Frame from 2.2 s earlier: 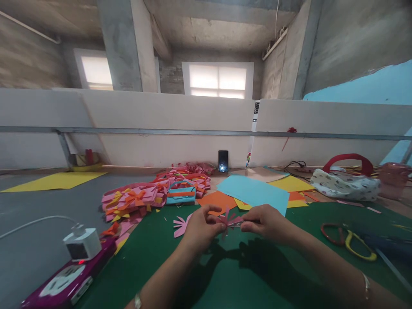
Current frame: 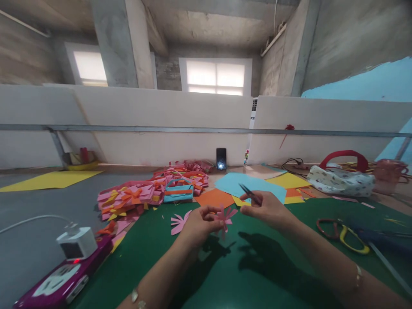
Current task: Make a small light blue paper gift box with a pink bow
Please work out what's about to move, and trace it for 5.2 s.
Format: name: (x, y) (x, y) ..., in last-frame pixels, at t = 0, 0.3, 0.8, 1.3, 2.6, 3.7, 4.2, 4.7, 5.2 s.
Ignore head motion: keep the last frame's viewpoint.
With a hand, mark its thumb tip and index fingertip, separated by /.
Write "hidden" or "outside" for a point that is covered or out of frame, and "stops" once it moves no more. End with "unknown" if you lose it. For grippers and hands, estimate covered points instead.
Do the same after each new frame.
small thread snips: (252, 196) (242, 204) (243, 204) (255, 191) (238, 204) (235, 232) (233, 223) (234, 216) (234, 214)
left hand: (229, 224)/(223, 213) (231, 229)/(228, 218) (232, 227)/(227, 216) (230, 223)/(223, 213) (234, 218)/(229, 216) (228, 221)/(223, 217) (231, 223)/(226, 217) (228, 227)/(229, 219) (234, 226)/(230, 220)
right hand: (239, 212)/(239, 204) (230, 220)/(231, 223) (233, 220)/(234, 223) (241, 201)/(242, 203) (233, 223)/(231, 213) (233, 228)/(224, 230) (235, 227)/(229, 228) (231, 222)/(229, 222) (229, 221)/(231, 223)

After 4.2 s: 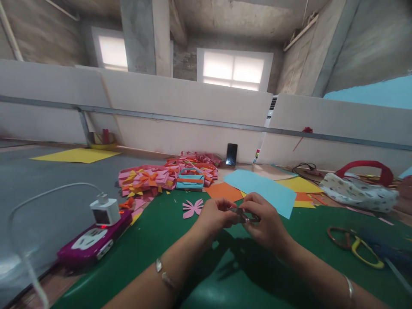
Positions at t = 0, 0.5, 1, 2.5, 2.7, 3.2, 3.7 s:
pink paper bow: (234, 210) (238, 213) (238, 212) (243, 215) stops
small thread snips: (244, 215) (245, 209) (246, 208) (250, 199) (254, 198) (250, 203) (250, 199)
left hand: (242, 215)/(237, 210) (239, 219)/(241, 211) (246, 219)/(243, 212) (236, 217)/(246, 204) (234, 214)/(243, 200) (236, 218)/(247, 204) (238, 213)/(245, 214)
right hand: (246, 219)/(240, 219) (243, 215)/(240, 214) (241, 213)/(242, 216) (247, 213)/(247, 215) (247, 209)/(246, 213) (248, 216)/(245, 220) (245, 214)/(246, 218)

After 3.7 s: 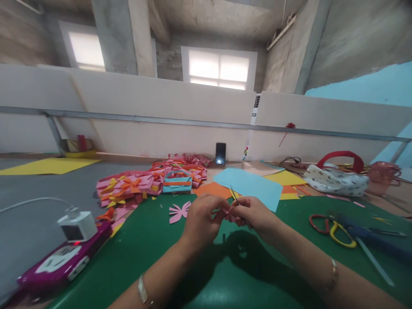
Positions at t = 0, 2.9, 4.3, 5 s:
small thread snips: (235, 197) (254, 214) stops
dark blue hot glue gun: (360, 232) (292, 244) (269, 251) (252, 214)
left hand: (223, 212)/(230, 213) (237, 226)/(229, 224) (239, 227)/(229, 224) (233, 225)/(230, 223)
right hand: (230, 212)/(231, 217) (290, 260)/(284, 255) (261, 260)/(271, 257) unknown

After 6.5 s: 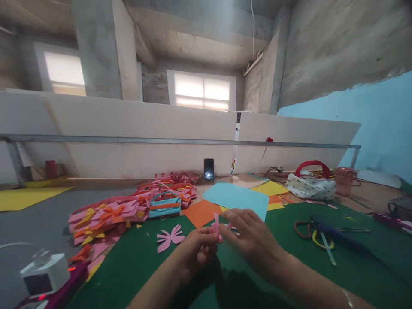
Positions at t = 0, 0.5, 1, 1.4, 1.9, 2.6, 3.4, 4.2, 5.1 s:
pink paper bow: (216, 230) (223, 228) (223, 232) (223, 236) (220, 227) (220, 227) (244, 245) (242, 246) (245, 251)
dark blue hot glue gun: (330, 232) (330, 232) (330, 232) (330, 232) (330, 232) (330, 232) hidden (312, 281) (292, 281)
left hand: (222, 240)/(218, 233) (219, 219)/(215, 226) (221, 226)/(220, 236) (225, 235)/(221, 244) (222, 228)/(216, 237) (225, 230)/(220, 230) (238, 250)/(243, 257) (234, 247)/(236, 260) (242, 254)/(242, 267)
right hand: (232, 229)/(224, 226) (224, 223)/(221, 222) (223, 224)/(222, 226) (225, 235)/(217, 222) (220, 231)/(218, 223) (220, 233)/(217, 223) unknown

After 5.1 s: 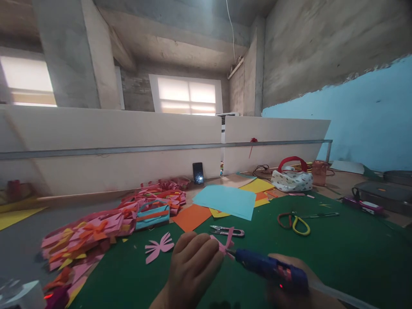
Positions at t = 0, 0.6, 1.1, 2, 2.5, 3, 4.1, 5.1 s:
pink paper bow: (226, 247) (225, 247) (214, 231) (201, 228) (208, 215) (205, 217) stops
dark blue hot glue gun: (270, 268) (271, 265) (323, 227) hidden hidden hidden hidden hidden
small light blue paper gift box: (153, 217) (153, 217) (153, 217) (153, 217) (159, 216) (163, 217) (199, 208) (201, 215)
left hand: (223, 250)/(223, 262) (222, 249)/(222, 261) (210, 237)/(210, 241) (204, 227)/(192, 215) (157, 214)/(159, 208) (153, 220)/(155, 210) (194, 218)/(200, 207) (203, 231)/(205, 209)
right hand: (270, 292)/(279, 288) (269, 288)/(280, 286) (318, 237)/(322, 237) (203, 230)/(205, 226) (214, 214)/(215, 220) (213, 213)/(209, 216) (210, 218)/(206, 222) (210, 216)/(209, 224)

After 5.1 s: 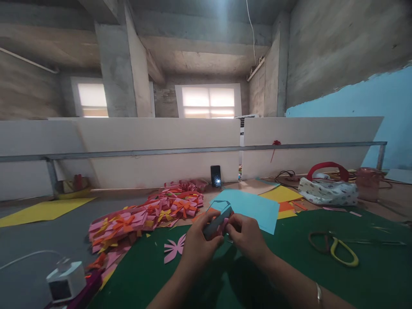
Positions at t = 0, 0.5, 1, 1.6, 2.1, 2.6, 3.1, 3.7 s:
pink paper bow: (223, 226) (224, 225) (226, 224) (225, 229) (218, 226) (216, 233) (220, 226) (220, 229)
left hand: (219, 239)/(222, 215) (223, 225)/(223, 216) (228, 229)/(228, 217) (226, 233)/(224, 213) (216, 222)/(193, 202) (211, 227)/(206, 210) (207, 212)/(212, 215) (214, 221)/(214, 214)
right hand: (227, 223)/(225, 232) (227, 225)/(226, 229) (227, 221)/(232, 228) (229, 224)/(232, 203) (227, 217)/(225, 211) (225, 224)/(224, 220) (228, 218)/(229, 212) (230, 217)/(229, 221)

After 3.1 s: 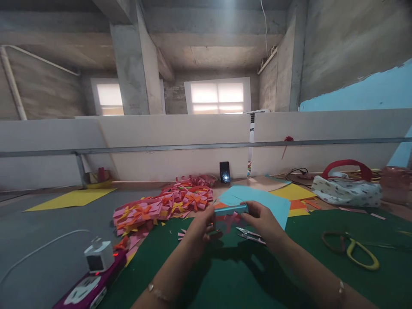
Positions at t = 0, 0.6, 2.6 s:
small light blue paper gift box: (230, 212) (230, 212) (170, 210)
left hand: (218, 205)/(222, 209) (225, 214)/(224, 208) (161, 206)/(151, 201)
right hand: (239, 212)/(238, 206) (240, 211)/(239, 215) (236, 225)/(237, 233)

